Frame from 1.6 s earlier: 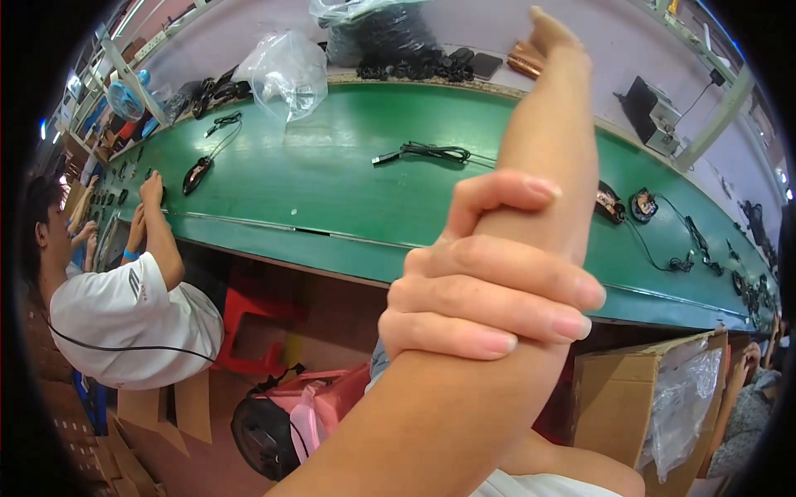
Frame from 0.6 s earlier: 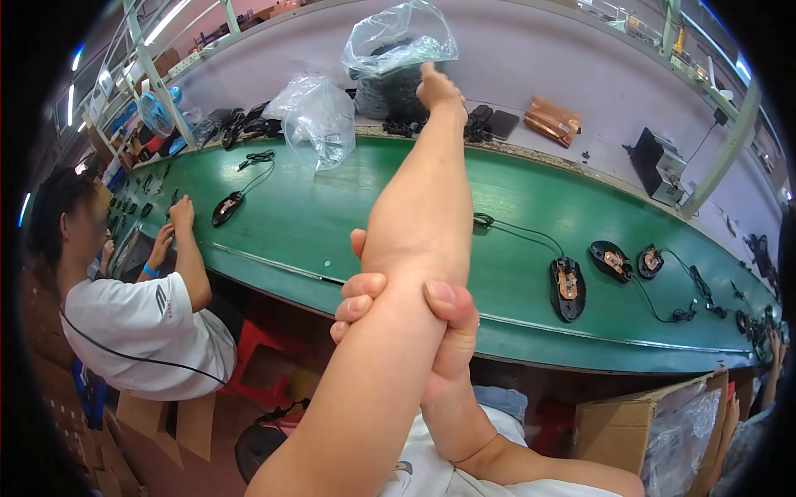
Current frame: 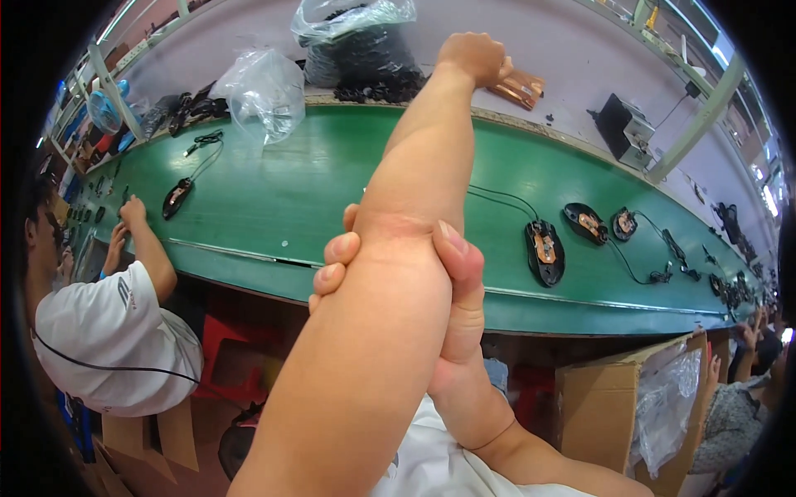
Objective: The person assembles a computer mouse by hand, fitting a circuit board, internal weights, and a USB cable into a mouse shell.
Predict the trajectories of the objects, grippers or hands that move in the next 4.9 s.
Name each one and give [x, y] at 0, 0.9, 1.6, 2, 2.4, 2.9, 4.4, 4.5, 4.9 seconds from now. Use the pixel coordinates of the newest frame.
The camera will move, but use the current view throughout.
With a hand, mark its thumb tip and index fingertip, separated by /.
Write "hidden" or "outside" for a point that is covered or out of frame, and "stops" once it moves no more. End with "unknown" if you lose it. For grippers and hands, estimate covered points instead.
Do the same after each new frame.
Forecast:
small silver metal rod: hidden [440, 304] [440, 304] [440, 304] [439, 298] hidden [444, 291] stops
left hand: [503, 61]/[483, 63] [460, 73]/[454, 70] [262, 138]/[253, 127] [200, 183]/[179, 188] [276, 148]/[261, 126] [487, 244]/[487, 238] [479, 240]/[476, 241] stops
right hand: [446, 231]/[344, 222] [414, 348]/[382, 293] [444, 330]/[439, 292] [440, 321]/[435, 294] [439, 322]/[428, 305] [447, 320]/[438, 311] [462, 301]/[444, 294] stops

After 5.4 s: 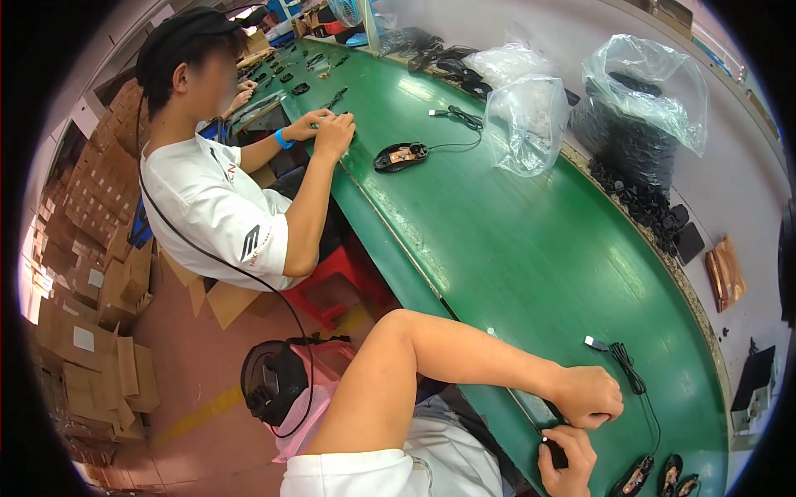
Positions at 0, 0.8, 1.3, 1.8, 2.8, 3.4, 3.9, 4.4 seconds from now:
small silver metal rod: [545, 439] [553, 437] [558, 435] [565, 428] [603, 402] [595, 398] [592, 393] [590, 393]
left hand: [601, 414]/[598, 416] [600, 415]/[604, 414] [597, 403]/[601, 406] [598, 398]/[601, 402] [595, 397]/[596, 394] [582, 392]/[588, 389] [583, 380]/[588, 378] [580, 379]/[585, 376]
right hand: [546, 447]/[546, 435] [539, 445]/[544, 439] [551, 441]/[555, 436] [562, 436]/[565, 429] [599, 413]/[604, 405] [603, 410]/[605, 404] [597, 411]/[600, 407] [595, 410]/[597, 406]

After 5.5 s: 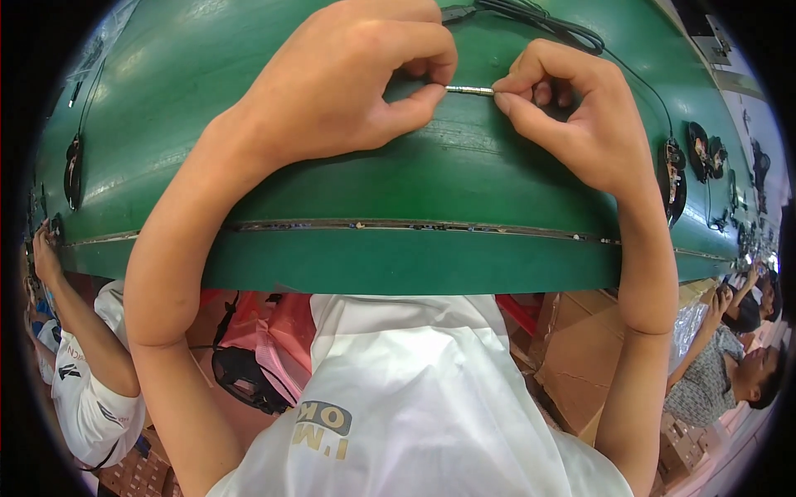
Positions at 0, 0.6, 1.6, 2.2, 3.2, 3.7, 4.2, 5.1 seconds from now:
small silver metal rod: [470, 89] [466, 94] [462, 93] [462, 92] [431, 77] [435, 85] [417, 106] [404, 97]
left hand: [430, 88]/[433, 82] [424, 89]/[427, 83] [425, 97]/[431, 87] [427, 100]/[421, 95] [392, 87]/[389, 78] [403, 96]/[388, 82] [408, 95]/[388, 79] [373, 104]/[362, 83]
right hand: [507, 102]/[513, 104] [505, 107]/[513, 108] [496, 102]/[502, 103] [492, 100]/[501, 100] [450, 89]/[446, 80] [467, 85]/[458, 76] [444, 105]/[433, 93] [418, 99]/[415, 77]

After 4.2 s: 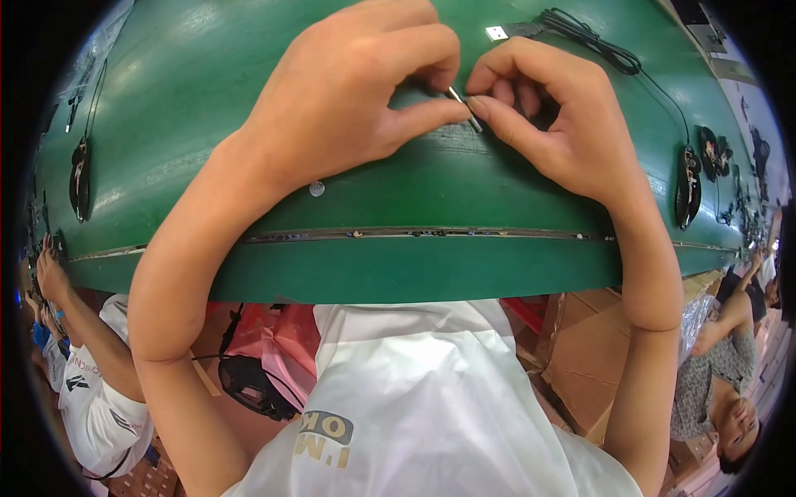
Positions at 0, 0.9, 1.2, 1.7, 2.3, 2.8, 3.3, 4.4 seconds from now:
small silver metal rod: [465, 109] [448, 99] [445, 95] [435, 88] [426, 92] [426, 90] [414, 99] [390, 89]
left hand: [457, 96]/[440, 77] [411, 105]/[401, 81] [408, 111]/[403, 84] [417, 109]/[418, 81] [417, 113]/[417, 88] [408, 109]/[413, 80] [417, 104]/[419, 79] [360, 93]/[366, 77]
right hand: [489, 110]/[480, 96] [464, 102]/[462, 78] [466, 100]/[467, 82] [456, 99]/[456, 85] [440, 94]/[434, 73] [440, 96]/[442, 85] [433, 107]/[438, 101] [424, 96]/[417, 86]

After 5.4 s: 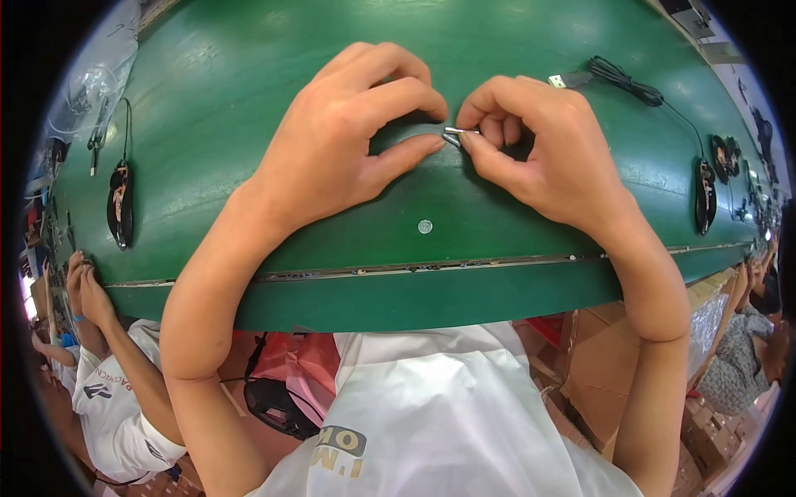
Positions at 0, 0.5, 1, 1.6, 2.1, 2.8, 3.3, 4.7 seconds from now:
small silver metal rod: [456, 133] [464, 135] [467, 136] [475, 140] [478, 138] [496, 129] [439, 102] [450, 71]
left hand: [417, 139]/[435, 115] [434, 140]/[444, 125] [448, 138]/[458, 126] [445, 146]/[455, 130] [452, 142]/[466, 127] [477, 134]/[481, 122] [417, 104]/[422, 90] [396, 70]/[404, 60]
right hand: [485, 142]/[479, 131] [490, 141]/[486, 132] [501, 145]/[498, 139] [511, 148]/[512, 140] [513, 146]/[513, 138] [515, 140]/[518, 131] [572, 137]/[558, 123] [486, 77]/[490, 59]

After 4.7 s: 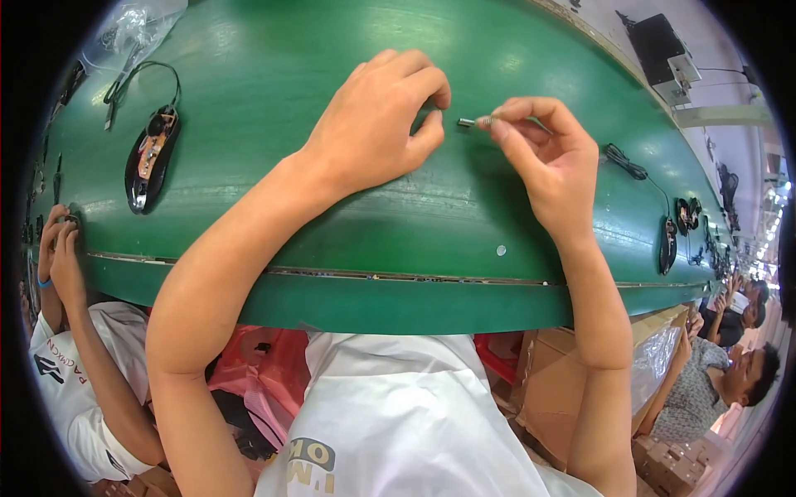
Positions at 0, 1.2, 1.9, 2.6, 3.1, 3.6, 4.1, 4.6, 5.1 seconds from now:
small silver metal rod: [469, 123] [465, 115] [465, 115] [480, 114] [462, 155] [493, 157] hidden hidden hidden
left hand: [425, 113]/[434, 106] [428, 119]/[438, 108] [426, 130]/[439, 117] [430, 134]/[447, 122] [443, 149]/[451, 139] [465, 158]/[465, 145] [459, 153]/[459, 147] [353, 146]/[345, 132] [203, 156]/[182, 136]
right hand: [495, 134]/[501, 120] [479, 100]/[483, 94] [501, 113]/[499, 104] [503, 129]/[503, 121] [485, 158]/[490, 150] [493, 170]/[494, 159] [490, 162]/[498, 152] [501, 224]/[491, 206] [446, 280]/[432, 277]

